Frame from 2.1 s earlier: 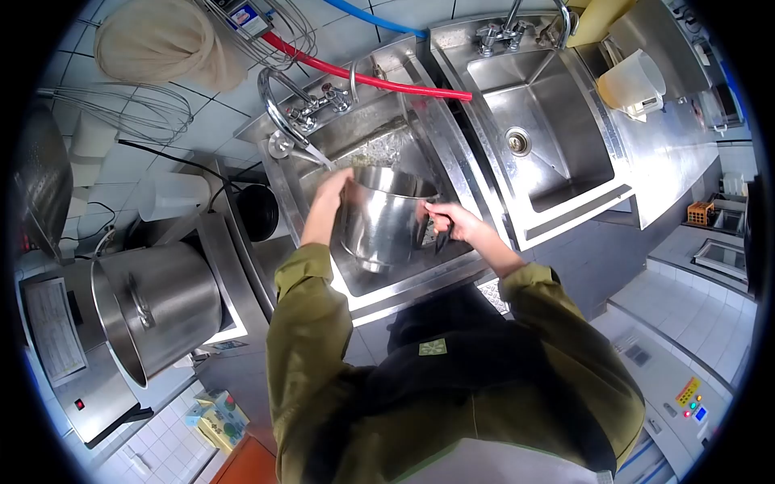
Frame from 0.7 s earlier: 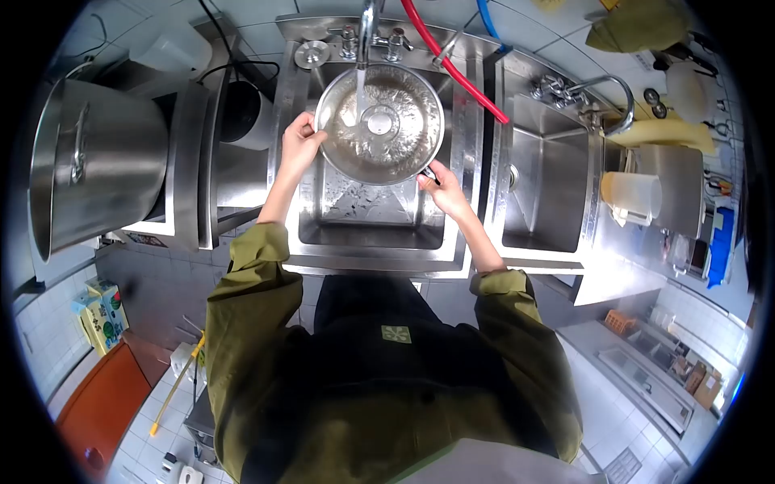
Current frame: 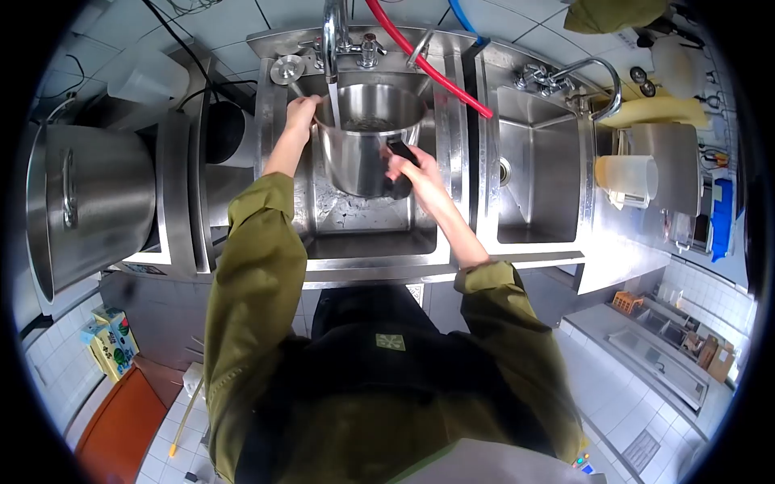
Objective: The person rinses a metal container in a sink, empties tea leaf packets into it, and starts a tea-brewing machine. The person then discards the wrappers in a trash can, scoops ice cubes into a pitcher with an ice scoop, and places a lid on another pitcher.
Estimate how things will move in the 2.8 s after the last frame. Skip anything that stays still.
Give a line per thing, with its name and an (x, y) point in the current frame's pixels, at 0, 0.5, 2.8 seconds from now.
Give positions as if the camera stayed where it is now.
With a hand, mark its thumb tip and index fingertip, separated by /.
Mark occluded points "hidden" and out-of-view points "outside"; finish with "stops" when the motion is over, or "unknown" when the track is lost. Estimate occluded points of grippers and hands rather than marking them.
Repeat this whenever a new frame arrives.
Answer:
steel container with black handle: (369, 138) (338, 136) hidden
left hand: (319, 98)/(318, 98) (346, 130)/(350, 119) unknown
right hand: (394, 158)/(390, 157) (325, 131)/(324, 128) unknown

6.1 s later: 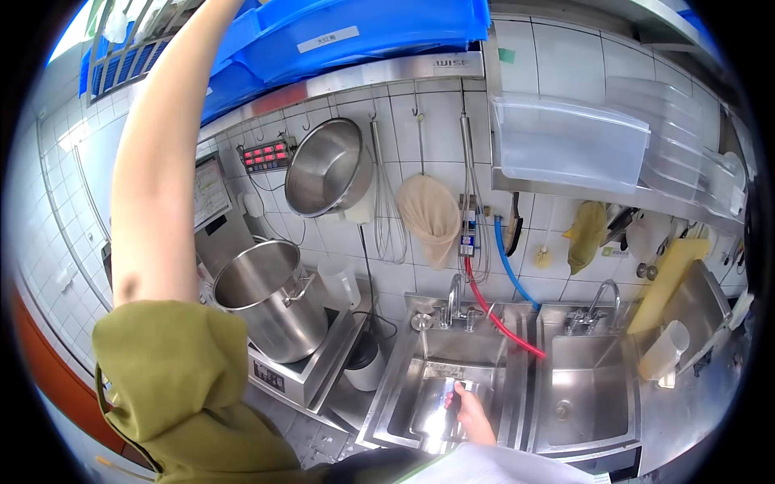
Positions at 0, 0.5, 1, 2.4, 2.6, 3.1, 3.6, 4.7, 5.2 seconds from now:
steel container with black handle: hidden hidden hidden (176, 330) (176, 303) (186, 287) (181, 294) (186, 280) (186, 280)
yellow tea leaf packet: hidden hidden hidden (104, 381) (109, 364) (124, 313) (138, 306) (136, 324) (136, 324)
yellow tea leaf packet: hidden hidden hidden (118, 396) (120, 377) (125, 329) (132, 322) (129, 339) (130, 338)

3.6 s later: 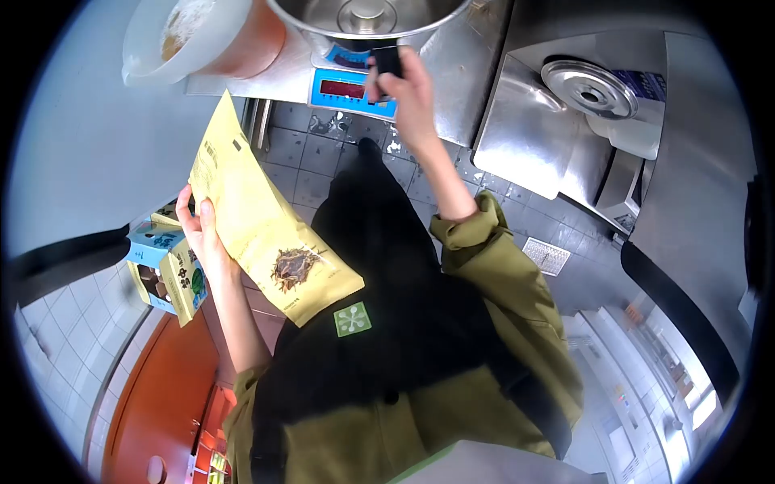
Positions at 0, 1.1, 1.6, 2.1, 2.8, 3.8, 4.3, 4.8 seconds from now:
steel container with black handle: (367, 19) outside stops
yellow tea leaf packet: (232, 181) (237, 225) (237, 225) (244, 220) (267, 236) (247, 228) (240, 222) (226, 207)
yellow tea leaf packet: (299, 266) (287, 291) (290, 288) (296, 286) (333, 273) (319, 263) (314, 259) (299, 255)
left hand: (202, 203)/(188, 190) (219, 240)/(212, 229) (220, 241)/(212, 231) (220, 242)/(213, 233) (254, 266)/(249, 265) (237, 261)/(228, 259) (229, 256)/(220, 253) (218, 248)/(189, 253)
right hand: (375, 80)/(373, 63) (368, 119)/(366, 121) (357, 124)/(350, 128) (358, 123)/(349, 125) (367, 116)/(359, 116) (454, 52)/(457, 45) (439, 78)/(444, 77) (402, 108)/(408, 101)

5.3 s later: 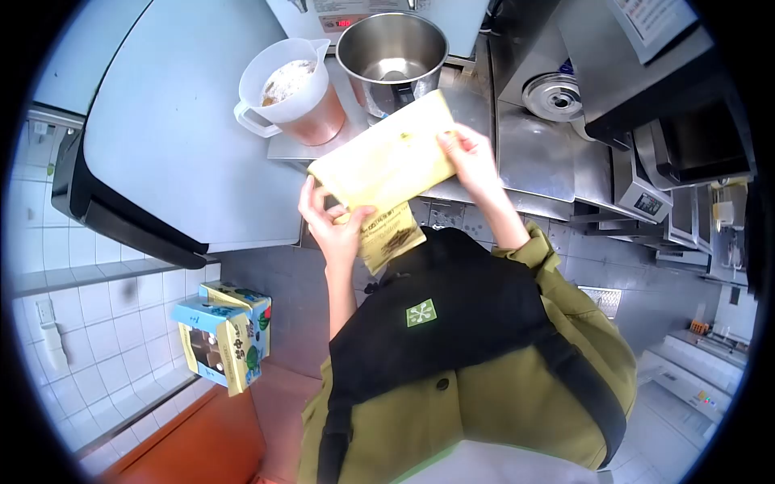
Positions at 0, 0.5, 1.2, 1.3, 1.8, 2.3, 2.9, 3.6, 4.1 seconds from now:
yellow tea leaf packet: (385, 157) (407, 168) (386, 175) (374, 176) (422, 225) (393, 230) (425, 269) (442, 241) (444, 281)
yellow tea leaf packet: (390, 236) (362, 237) (385, 247) (376, 230) (365, 210) (361, 194) hidden hidden (446, 239)
left hand: (363, 200)/(308, 179) (369, 186)/(362, 166) (370, 196)/(361, 180) (358, 191)/(347, 171) (352, 162)/(342, 161) (382, 173)/(377, 161) (388, 199)/(394, 197) (426, 273)/(443, 243) (422, 235)/(417, 232)
right hand: (439, 136)/(428, 130) (445, 161)/(436, 156) (414, 159)/(406, 155) (409, 163)/(402, 158) (423, 167)/(419, 163) (395, 179)/(404, 178) (409, 202)/(405, 204) (399, 158)/(383, 171) (377, 220)/(366, 235)

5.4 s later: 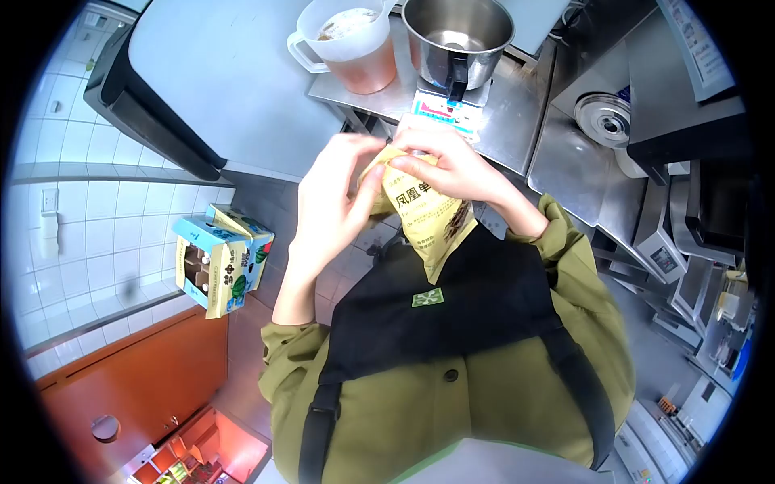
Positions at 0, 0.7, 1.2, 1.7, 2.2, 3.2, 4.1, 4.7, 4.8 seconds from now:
yellow tea leaf packet: (378, 200) (325, 206) (333, 196) (342, 184) hidden hidden (439, 173) (412, 133) (414, 129)
yellow tea leaf packet: (430, 215) (439, 229) (451, 224) (461, 236) (446, 215) (452, 228) (457, 230) (414, 198) (417, 194)
left hand: (381, 163)/(376, 160) (401, 164)/(410, 158) (413, 160)/(423, 152) (419, 171)/(433, 168) (423, 155)/(421, 145) (418, 181)/(429, 166) (430, 170)/(422, 157) (410, 86)/(402, 96) (419, 90)/(411, 91)
right hand: (396, 164)/(393, 159) (415, 169)/(413, 170) (437, 169)/(437, 166) (434, 180)/(425, 184) (432, 165)/(435, 164) (430, 175)/(434, 185) (432, 189)/(442, 181) (402, 144)/(410, 147) (406, 136)/(415, 141)

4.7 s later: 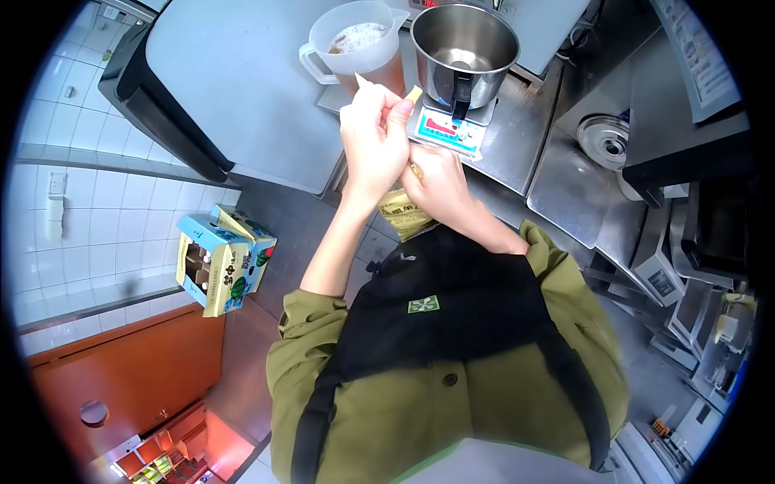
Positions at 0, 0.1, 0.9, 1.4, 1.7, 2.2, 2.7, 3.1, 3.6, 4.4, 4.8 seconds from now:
yellow tea leaf packet: (409, 151) (411, 148) (429, 86) (456, 64) (460, 51) (455, 38) (447, 21) (451, 25) (459, 24) (458, 8) (489, 17)
yellow tea leaf packet: (408, 214) (411, 210) (426, 169) (466, 146) (487, 113) (475, 90) (446, 68) (443, 72) (446, 69) (457, 61) (480, 69)
left hand: (408, 107)/(400, 116) (417, 110)/(409, 111) (412, 10)/(409, 22) outside (451, 28)/outside (447, 24)/outside (422, 18)/outside (425, 16)/outside (443, 7)/(448, 3) outside outside
right hand: (399, 161)/(407, 164) (403, 153)/(412, 158) (427, 108)/(435, 121) (469, 90)/(475, 105) (480, 71)/(490, 84) (467, 52)/(479, 65) (456, 47)/(464, 52) (452, 51)/(459, 57) (452, 42)/(461, 50) (468, 29)/(475, 39) (503, 32)/(508, 44)

